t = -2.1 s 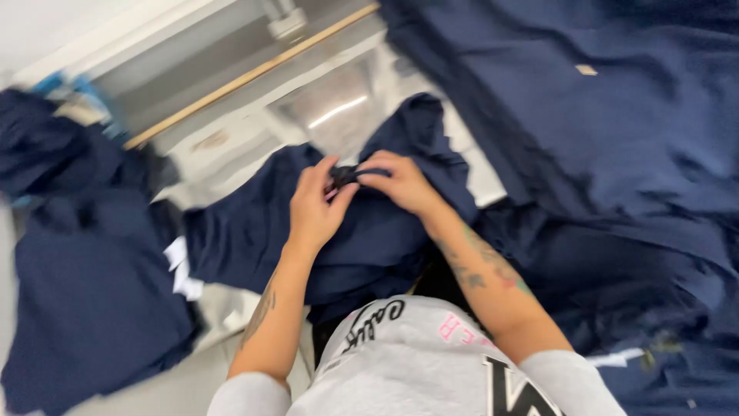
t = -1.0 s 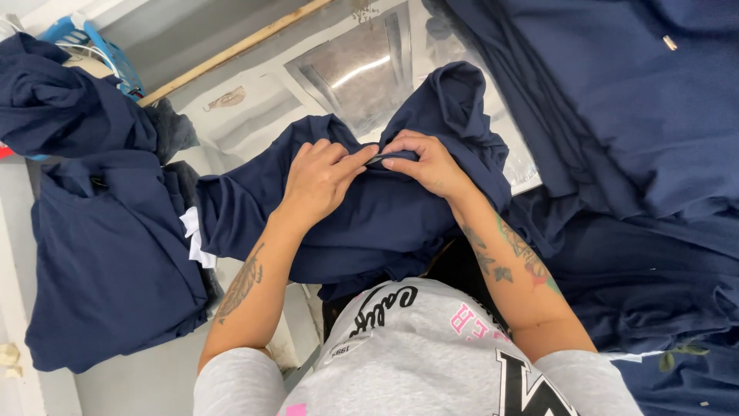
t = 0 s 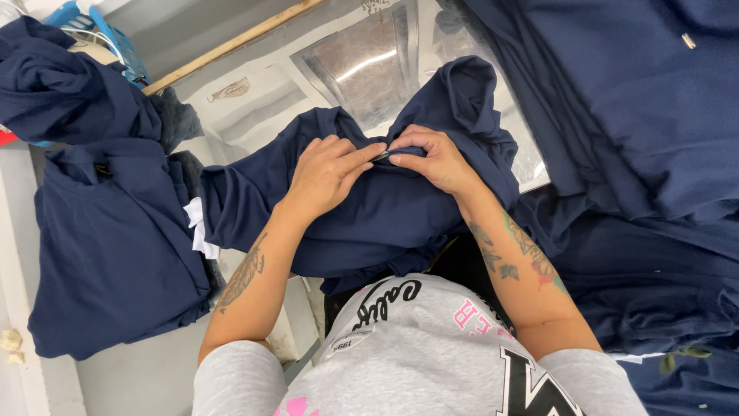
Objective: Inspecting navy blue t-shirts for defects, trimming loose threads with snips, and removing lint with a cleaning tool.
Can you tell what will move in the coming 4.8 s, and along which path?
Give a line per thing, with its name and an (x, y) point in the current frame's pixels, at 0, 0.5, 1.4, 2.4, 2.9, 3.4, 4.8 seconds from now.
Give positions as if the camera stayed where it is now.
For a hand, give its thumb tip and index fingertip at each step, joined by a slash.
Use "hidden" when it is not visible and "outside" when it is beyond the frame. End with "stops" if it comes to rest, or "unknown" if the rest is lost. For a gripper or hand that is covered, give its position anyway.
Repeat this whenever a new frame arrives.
thread snips: (379, 156) (379, 156) (384, 170) (358, 153) (370, 158) (378, 157) (388, 159)
left hand: (369, 163)/(383, 150) (370, 162)/(383, 151) (408, 174)/(408, 166) (374, 157)/(373, 149) (384, 162)/(383, 153) (371, 164)/(379, 146) (380, 162)/(390, 152)

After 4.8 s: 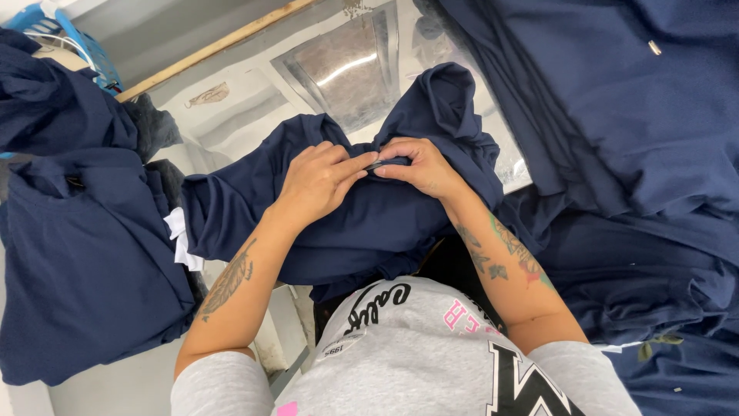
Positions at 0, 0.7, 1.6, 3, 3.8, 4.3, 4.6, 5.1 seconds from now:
thread snips: (372, 166) (372, 166) (375, 165) (356, 163) (355, 167) (364, 164) stops
left hand: (364, 170)/(374, 159) (365, 168)/(377, 157) (367, 167)/(376, 159) (375, 165)/(374, 150) (359, 172)/(359, 155) (363, 171)/(365, 158) stops

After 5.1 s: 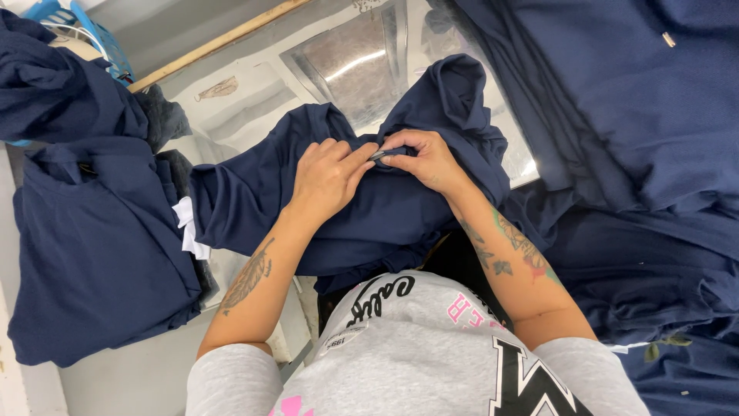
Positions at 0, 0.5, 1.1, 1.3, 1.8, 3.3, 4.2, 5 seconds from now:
thread snips: (374, 155) (377, 153) (378, 152) (366, 147) (350, 151) (348, 152) (347, 151) (360, 152)
left hand: (372, 162)/(375, 150) (372, 159)/(377, 149) (374, 159)/(379, 148) (384, 161)/(378, 134) (383, 153)/(377, 132) (364, 146)/(360, 140) (368, 144)/(363, 143) (381, 163)/(380, 155)
right hand: (380, 163)/(379, 151) (383, 159)/(382, 148) (381, 161)/(380, 150) (380, 159)/(379, 149) (382, 157)/(382, 148) (397, 134)/(391, 123) (402, 128)/(391, 121) (399, 136)/(391, 129)

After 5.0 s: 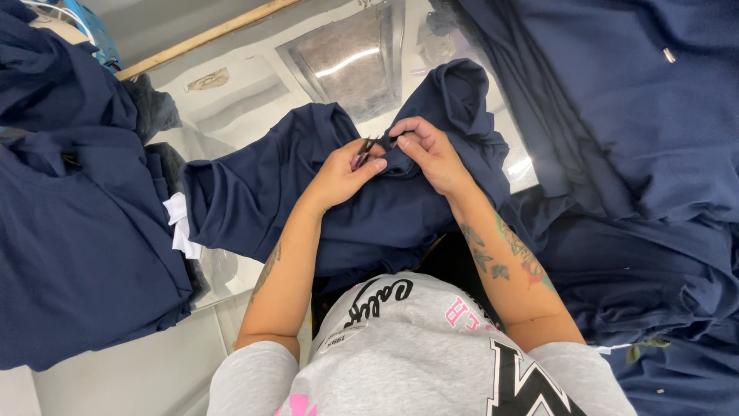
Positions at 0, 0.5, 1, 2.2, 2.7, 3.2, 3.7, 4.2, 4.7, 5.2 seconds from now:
navy blue t-shirt: (372, 208) (372, 206) (372, 206) (352, 197) (358, 205) (359, 193) (367, 195) (373, 216) (382, 192) (297, 102)
thread snips: (364, 153) (347, 141) (346, 143) (288, 124) (291, 115) (294, 107) (276, 242) (91, 233) outside (51, 190)
left hand: (385, 165)/(384, 156) (371, 146)/(375, 139) (377, 163)/(371, 136) (309, 122)/(300, 107) (351, 123)/(328, 100) (308, 109)/(307, 108) (298, 244)/(271, 232) (142, 220)/(131, 199) (54, 89)/(62, 86) (95, 194)/(110, 187)
right hand: (404, 137)/(396, 130) (391, 150)/(386, 144) (397, 140)/(387, 134) (402, 145)/(399, 147) (432, 151)/(422, 160) (450, 125)/(436, 120) (483, 191)/(506, 191) (651, 191)/(703, 155) outside (616, 75)/(594, 63)

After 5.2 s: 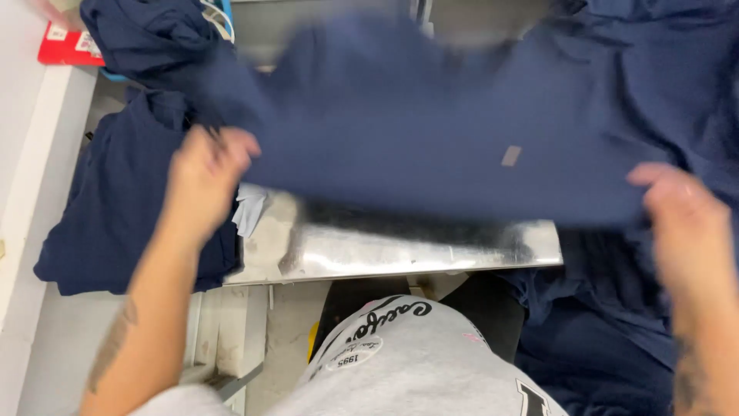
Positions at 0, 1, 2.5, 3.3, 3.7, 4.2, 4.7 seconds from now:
navy blue t-shirt: (416, 133) (419, 180) stops
thread snips: (214, 136) (359, 239) (365, 242) stops
left hand: (242, 150)/(250, 149) (356, 233)/(369, 217) (354, 234)/(377, 220) stops
right hand: (656, 188)/(638, 175) (497, 240)/(499, 225) (498, 247)/(494, 233) (499, 232)/(532, 202) (500, 234)/(531, 202) (503, 229)/(531, 197) (504, 228)/(528, 198)

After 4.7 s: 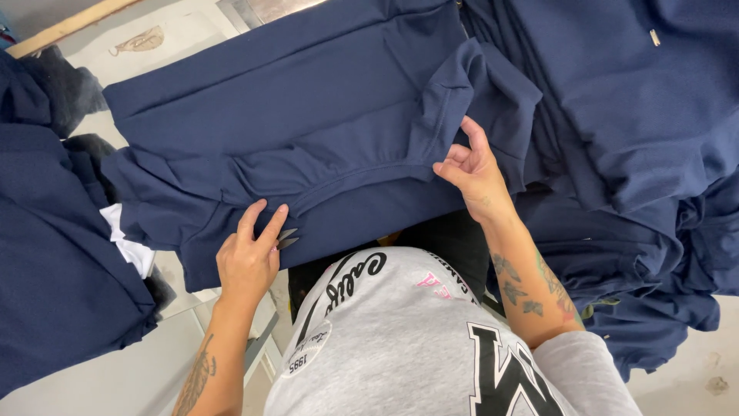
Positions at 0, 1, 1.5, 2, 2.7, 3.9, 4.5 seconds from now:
thread snips: (284, 238) (284, 244) (283, 262) (289, 259) (308, 249) (305, 225) (284, 183)
left hand: (270, 231)/(285, 210) (272, 238)/(282, 214) (253, 258)/(272, 234) (259, 252)/(280, 232) (297, 237)/(303, 222) (297, 219)/(298, 198) (271, 181)/(274, 157)
right hand: (435, 167)/(457, 117) (430, 154)/(449, 123) (463, 151)/(483, 120) (488, 177)/(510, 155) (499, 186)/(501, 191) (442, 185)/(445, 184) (389, 124)/(391, 96)

